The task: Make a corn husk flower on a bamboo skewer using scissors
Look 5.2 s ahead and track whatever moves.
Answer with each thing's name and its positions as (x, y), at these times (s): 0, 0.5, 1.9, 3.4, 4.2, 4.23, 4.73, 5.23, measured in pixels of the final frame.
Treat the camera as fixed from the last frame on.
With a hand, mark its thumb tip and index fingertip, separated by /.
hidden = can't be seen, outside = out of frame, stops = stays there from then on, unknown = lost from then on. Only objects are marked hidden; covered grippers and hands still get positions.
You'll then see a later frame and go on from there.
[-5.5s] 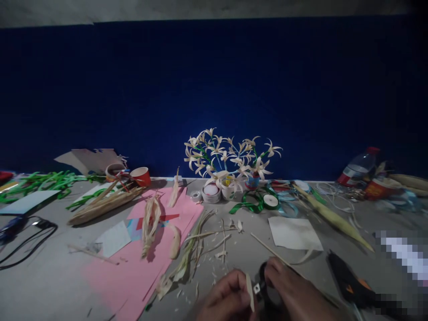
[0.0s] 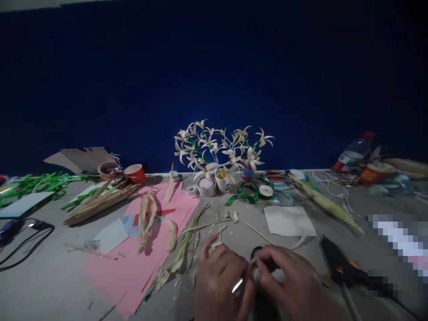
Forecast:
small corn husk petal: (253, 261) hidden (262, 268) (259, 272) (267, 297) stops
left hand: (243, 269)/(250, 280) (242, 263)/(248, 277) (243, 267)/(241, 275) (255, 269)/(249, 273) (259, 293)/(254, 290) (260, 293)/(254, 291) (262, 296)/(255, 296) (254, 292)/(251, 293)
right hand: (263, 261)/(260, 268) (258, 262)/(258, 272) (264, 255)/(270, 263) (264, 258)/(263, 271) (282, 285)/(277, 293) (281, 287)/(274, 292) (273, 295)/(273, 296) (275, 285)/(276, 291)

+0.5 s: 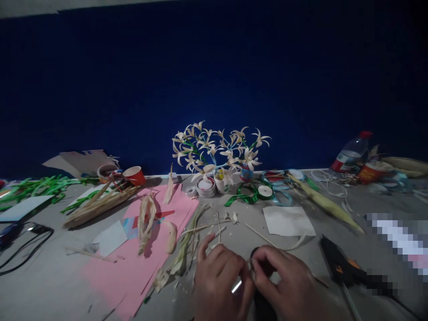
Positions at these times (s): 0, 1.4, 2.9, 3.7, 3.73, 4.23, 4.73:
small corn husk petal: hidden (259, 268) (256, 272) (264, 297) stops
left hand: (240, 263)/(246, 278) (240, 267)/(239, 275) (252, 269)/(246, 274) (256, 293)/(251, 291) (257, 293)/(251, 291) (258, 296)/(253, 296) (251, 293)/(248, 293)
right hand: (256, 262)/(256, 272) (261, 254)/(267, 263) (261, 257)/(260, 271) (279, 284)/(274, 292) (278, 286)/(271, 292) (270, 295)/(270, 296) (273, 284)/(274, 291)

